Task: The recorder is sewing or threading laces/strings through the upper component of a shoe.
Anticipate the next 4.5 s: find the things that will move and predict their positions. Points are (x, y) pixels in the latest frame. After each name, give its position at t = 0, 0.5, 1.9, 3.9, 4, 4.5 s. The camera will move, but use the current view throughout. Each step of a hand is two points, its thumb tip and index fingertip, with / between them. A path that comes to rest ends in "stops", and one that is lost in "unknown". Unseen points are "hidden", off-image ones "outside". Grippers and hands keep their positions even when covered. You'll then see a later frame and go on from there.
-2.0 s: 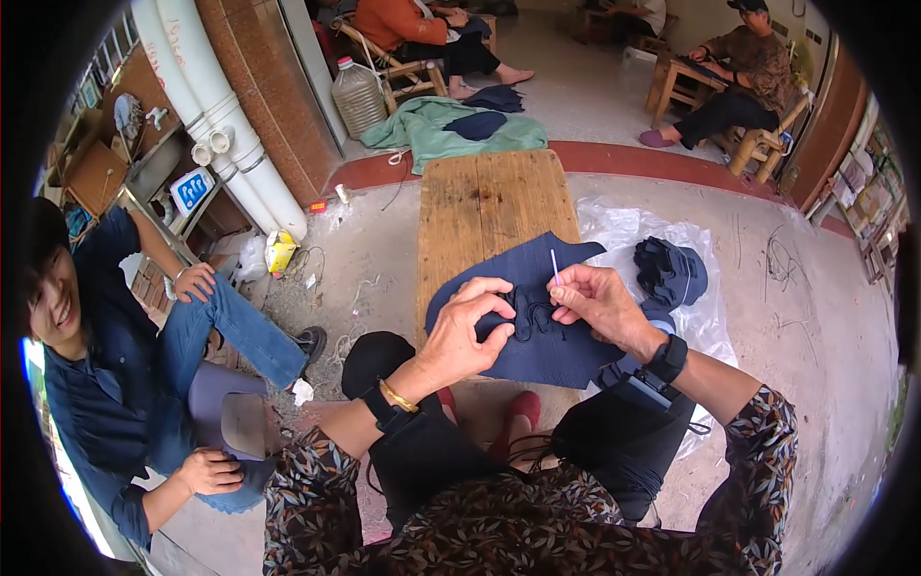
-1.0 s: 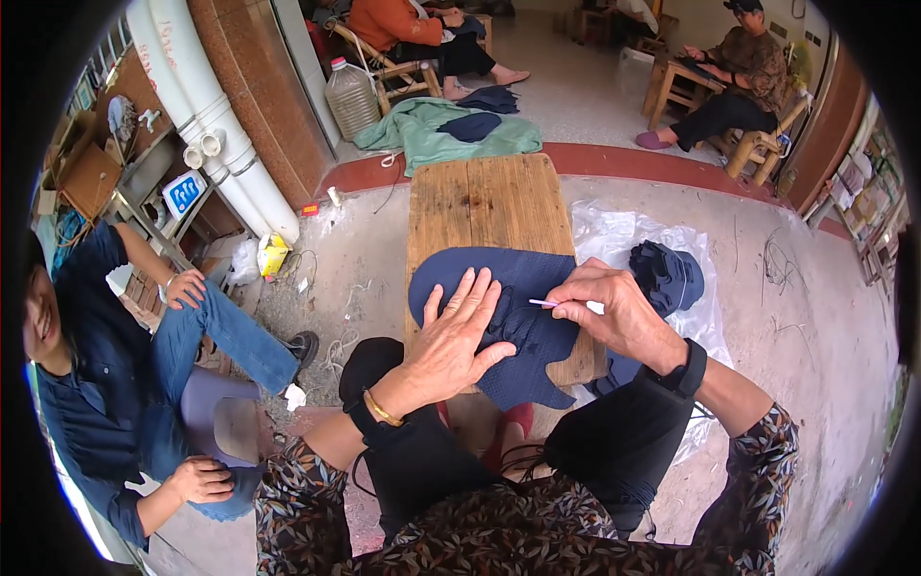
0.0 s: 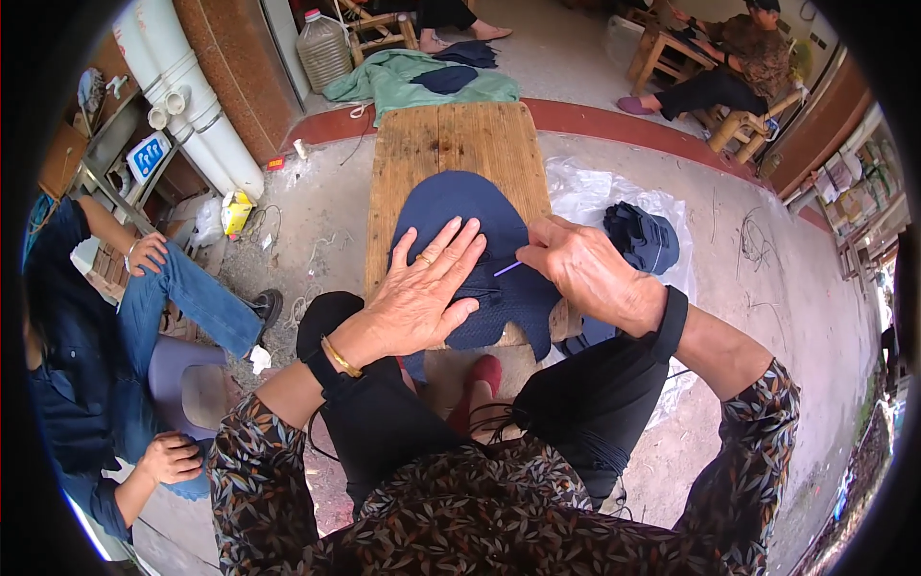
purple lacing needle: (509, 268) (485, 277) (481, 277) (473, 302) (471, 302) (463, 299)
left hand: (469, 304)/(480, 241) (470, 304)/(481, 239) (467, 305)/(478, 239) (453, 314)/(440, 312) (452, 312)/(439, 310) (451, 277)/(457, 269)
right hand: (549, 270)/(546, 263) (514, 277)/(513, 267) (505, 275)/(508, 261) (511, 317)/(509, 264) (510, 316)/(508, 262) (481, 301)/(480, 286)

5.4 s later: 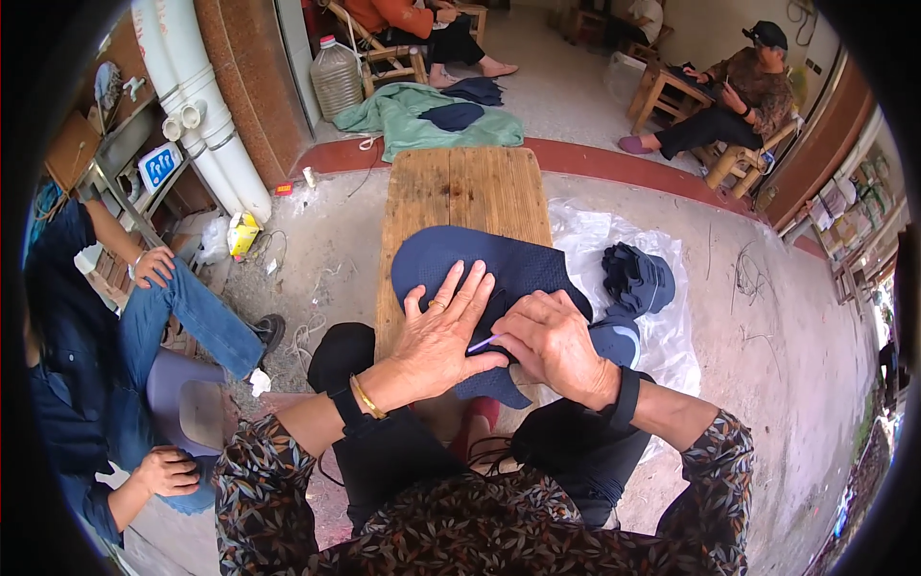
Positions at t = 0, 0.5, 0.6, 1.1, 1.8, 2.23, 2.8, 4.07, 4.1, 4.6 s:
navy shoe upper with black laces: (489, 300) (494, 304) (492, 308) (495, 318) (486, 309) (478, 301) stops
purple lacing needle: (482, 344) (514, 303) (515, 296) (530, 262) (525, 301) (530, 313) (535, 329) (510, 308) stops
left hand: (498, 366)/(486, 279) (502, 371)/(508, 272) (503, 370)/(505, 271) (497, 333)/(503, 276) (496, 325)/(516, 264) (492, 323)/(506, 271) (500, 316)/(502, 267) (492, 319)/(489, 281) (496, 319)/(493, 279) (479, 305)/(490, 267)
right hand: (503, 347)/(504, 333) (509, 322)/(512, 310) (506, 321)/(512, 318) (523, 285)/(522, 292) (526, 329)/(530, 309) (539, 342)/(541, 324) (552, 352)/(556, 349) (527, 330)/(532, 329) stops

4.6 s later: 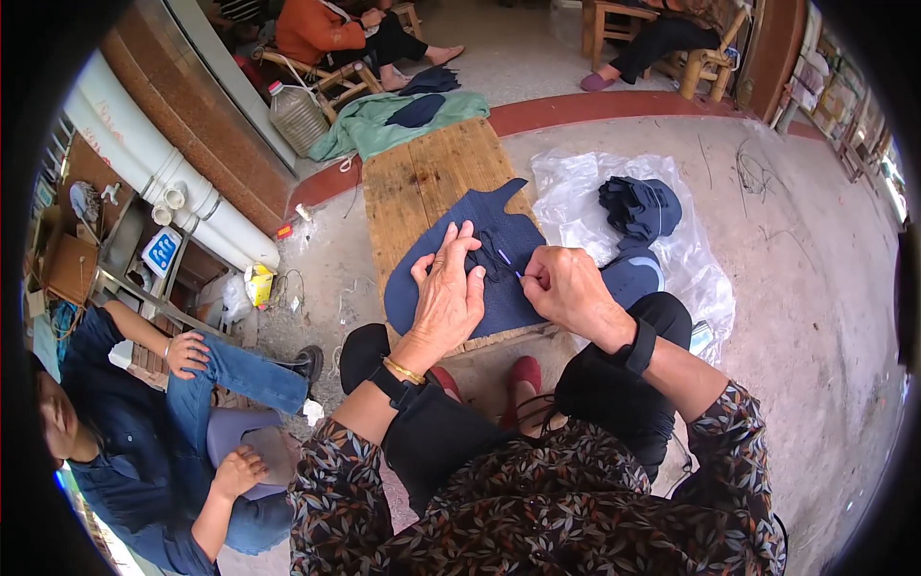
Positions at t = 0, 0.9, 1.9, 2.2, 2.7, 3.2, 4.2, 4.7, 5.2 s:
navy shoe upper with black laces: (472, 268) (463, 292) (494, 306) (492, 304) (490, 302) (477, 292) (468, 316) (476, 307) (473, 310)
purple lacing needle: (511, 265) (505, 259) (514, 241) (504, 244) (489, 259) (479, 266) (490, 229) (509, 214) (511, 262)
left hand: (476, 273)/(474, 235) (501, 286)/(468, 244) (482, 257)/(482, 253) (477, 254)/(479, 251) (466, 273)/(461, 273) (462, 282)/(452, 286) (472, 250)/(468, 260) (479, 254)/(476, 250) (490, 281)/(485, 278)
right hand: (531, 280)/(538, 278) (534, 256)/(528, 236) (524, 259)/(498, 219) (518, 259)/(494, 220) (512, 270)/(487, 227) (514, 277)/(490, 231) (490, 222)/(469, 212) (508, 197)/(494, 209) (508, 270)/(505, 261)

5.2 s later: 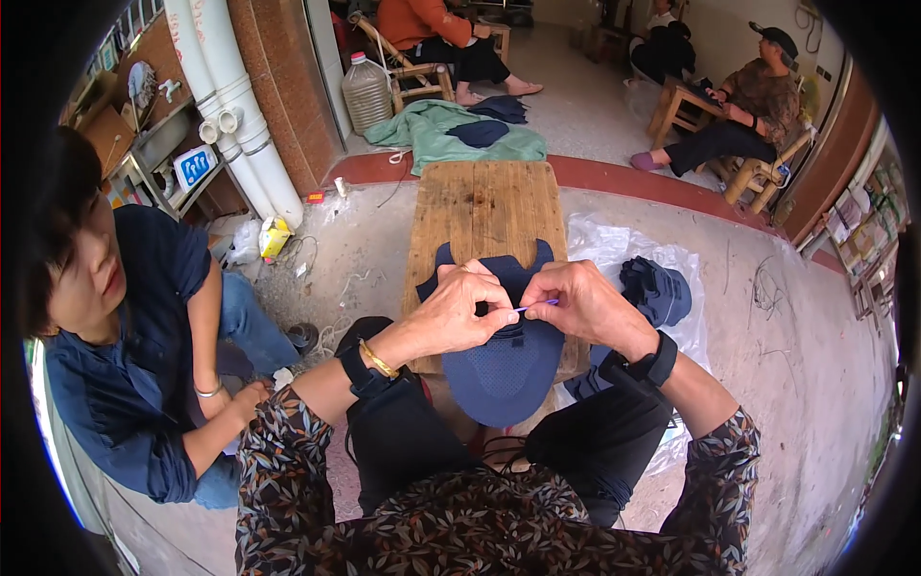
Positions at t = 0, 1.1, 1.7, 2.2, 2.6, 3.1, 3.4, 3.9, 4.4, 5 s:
purple lacing needle: (535, 305) (479, 372) (495, 383) (541, 288) (514, 286) (527, 290) (519, 294) (534, 274) (522, 298) (487, 237)
left hand: (511, 316)/(506, 311) (489, 127)/(513, 125) (611, 245)/(597, 229) (466, 228)/(478, 234) (506, 324)/(510, 264) (496, 308)/(495, 286) (498, 303)/(492, 297) (494, 302)/(490, 296) (493, 301)/(491, 288) (500, 297)/(501, 283)
right hand: (530, 311)/(530, 303) (461, 373)/(450, 343) (482, 387)/(469, 382) (542, 308)/(541, 292) (519, 304)/(524, 292) (530, 309)/(528, 291) (525, 307)/(525, 293) (531, 289)/(538, 286) (529, 308)/(527, 292) (485, 237)/(473, 240)

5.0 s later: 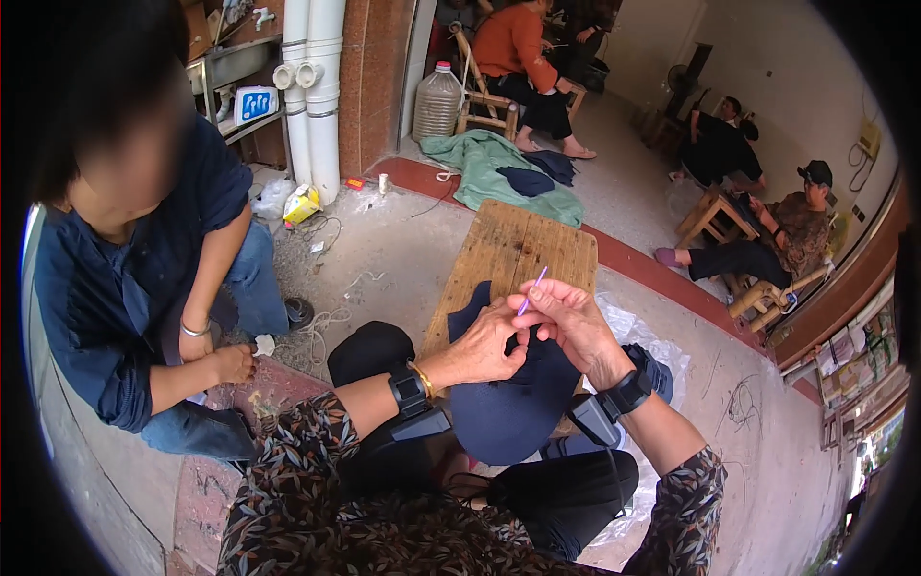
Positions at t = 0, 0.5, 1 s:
purple lacing needle: (532, 291) (479, 281) (566, 309)
right hand: (532, 290)/(517, 288) (479, 279)/(466, 278) (559, 318)/(552, 320)

